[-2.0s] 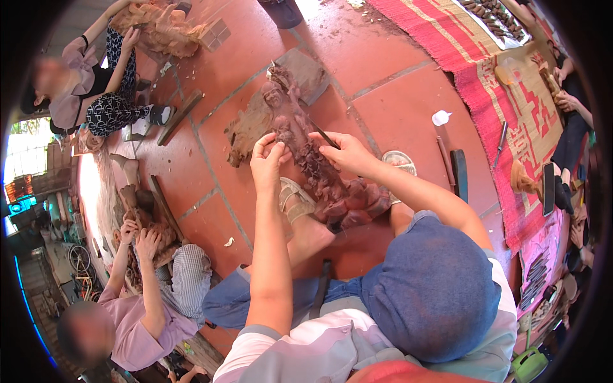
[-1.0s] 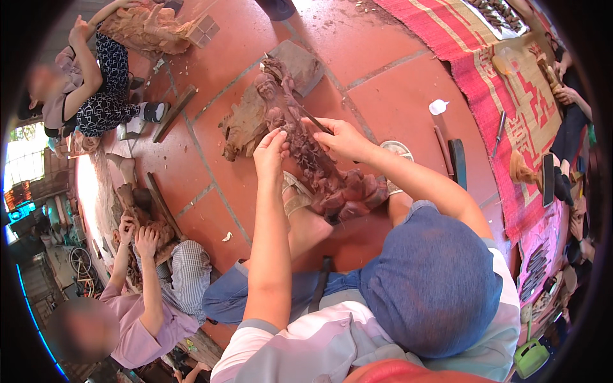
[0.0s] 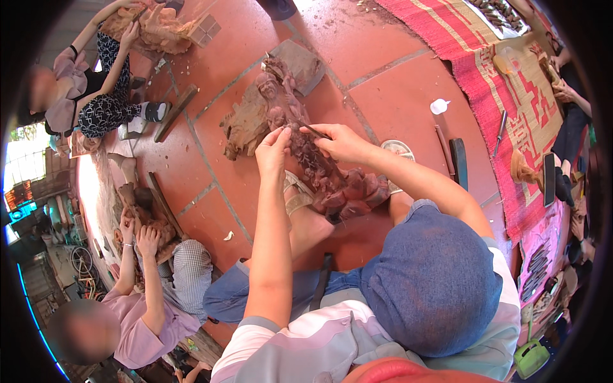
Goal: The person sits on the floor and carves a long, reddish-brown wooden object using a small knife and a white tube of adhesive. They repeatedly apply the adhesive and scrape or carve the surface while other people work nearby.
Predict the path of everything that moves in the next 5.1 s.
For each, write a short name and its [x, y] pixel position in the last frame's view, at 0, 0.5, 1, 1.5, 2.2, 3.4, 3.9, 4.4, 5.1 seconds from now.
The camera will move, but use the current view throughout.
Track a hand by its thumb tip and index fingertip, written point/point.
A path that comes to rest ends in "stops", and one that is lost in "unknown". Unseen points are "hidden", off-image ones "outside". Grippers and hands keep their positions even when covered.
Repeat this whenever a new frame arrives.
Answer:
small dark carving knife: [320, 133] [321, 123] [310, 125] [305, 122] [303, 123] [308, 120] stops
left hand: [288, 129]/[285, 127] [289, 129]/[287, 129] [287, 131]/[286, 129] [287, 131]/[286, 129] [278, 136]/[282, 137] [283, 176]/[283, 171] [287, 133]/[291, 135] [281, 132]/[288, 135] [289, 132]/[293, 132]
right hand: [320, 144]/[303, 131] [324, 136]/[309, 120] [315, 136]/[297, 118] [312, 135]/[291, 125] [315, 135]/[291, 124] [319, 135]/[297, 116] [319, 138]/[296, 121] stops

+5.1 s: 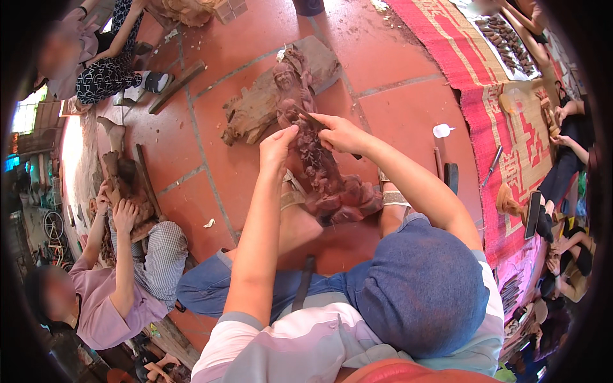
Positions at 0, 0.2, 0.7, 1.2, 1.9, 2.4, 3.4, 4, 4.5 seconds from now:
small dark carving knife: [317, 123] [334, 121] [358, 133] [359, 138] [358, 143] [357, 145] [362, 147] [369, 152] [370, 152]
right hand: [327, 137]/[305, 117] [334, 130]/[323, 107] [353, 143]/[345, 127] [355, 151]/[346, 136] [355, 158]/[347, 141] [354, 160]/[346, 145] [358, 161]/[351, 145] [365, 165]/[358, 151] [367, 166]/[360, 152]

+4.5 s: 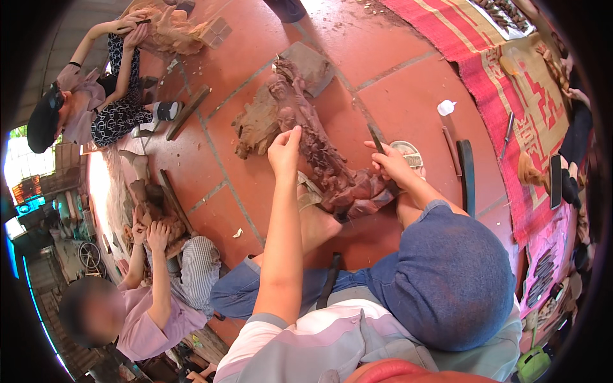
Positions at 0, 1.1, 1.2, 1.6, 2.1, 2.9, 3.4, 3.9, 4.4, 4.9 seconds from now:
small dark carving knife: [377, 143] [378, 145] [377, 145] [377, 146] [373, 130] [349, 128] [350, 129] stops
left hand: [299, 128]/[299, 133] [293, 134]/[292, 139] [290, 139]/[288, 142] [289, 139]/[285, 129] [306, 144]/[300, 130] [298, 143]/[296, 139] [293, 134]/[292, 132] stops
right hand: [375, 157]/[368, 145] [377, 158]/[369, 146] [376, 158]/[368, 146] [376, 158]/[368, 146] [364, 142]/[356, 133] [337, 140]/[331, 137] [342, 145]/[333, 141] stops

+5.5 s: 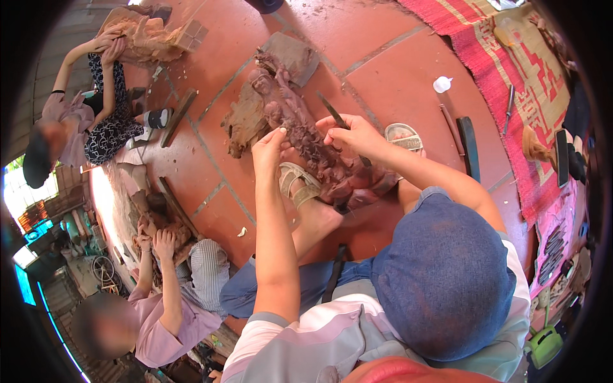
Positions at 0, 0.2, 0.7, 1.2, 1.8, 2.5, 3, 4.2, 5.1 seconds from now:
small dark carving knife: [337, 118] [321, 122] [314, 124] [313, 123] [315, 124] [313, 122] [311, 124] [464, 82] [390, 75]
small white glue bottle: [443, 84] [443, 84] [443, 84] [443, 84] [443, 84] [443, 84] [443, 84] [442, 84] [377, 75]
right hand: [332, 134]/[320, 127] [321, 131]/[305, 120] [321, 133]/[302, 124] [321, 134]/[302, 123] [325, 133]/[302, 123] [323, 131]/[302, 123] [323, 132]/[301, 124] [442, 85]/[457, 72] [373, 90]/[376, 72]

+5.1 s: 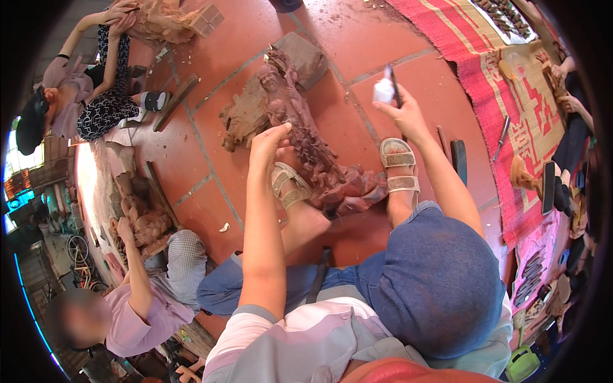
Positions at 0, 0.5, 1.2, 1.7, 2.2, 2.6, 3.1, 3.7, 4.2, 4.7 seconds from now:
small dark carving knife: [396, 91] [340, 88] [323, 92] [317, 92] [316, 93] [316, 93] [333, 104] [329, 107] [334, 105] [402, 105]
small white glue bottle: [384, 90] [330, 104] [321, 108] [318, 108] [318, 109] [318, 108] [332, 122] [331, 123] [332, 120] [384, 105]
right hand: [377, 103]/[382, 87] [330, 116]/[336, 101] [319, 119]/[326, 100] [317, 120]/[323, 98] [318, 119]/[323, 99] [317, 120]/[323, 98] [333, 132]/[338, 113] [334, 132]/[337, 114] [333, 130]/[339, 113] [383, 116]/[384, 98]

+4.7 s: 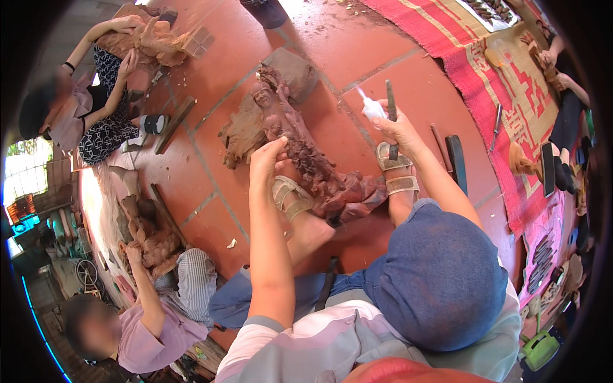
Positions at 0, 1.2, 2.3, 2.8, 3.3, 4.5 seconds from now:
small dark carving knife: [392, 107] [425, 110] [384, 164] [384, 162] [385, 161] [386, 155]
small white glue bottle: [374, 109] [413, 115] [419, 121] stops
right hand: [374, 121]/[374, 103] [409, 122]/[414, 107] [386, 169]/[391, 172] [387, 168]/[390, 165] [388, 165]/[390, 161] [389, 160]/[390, 157]

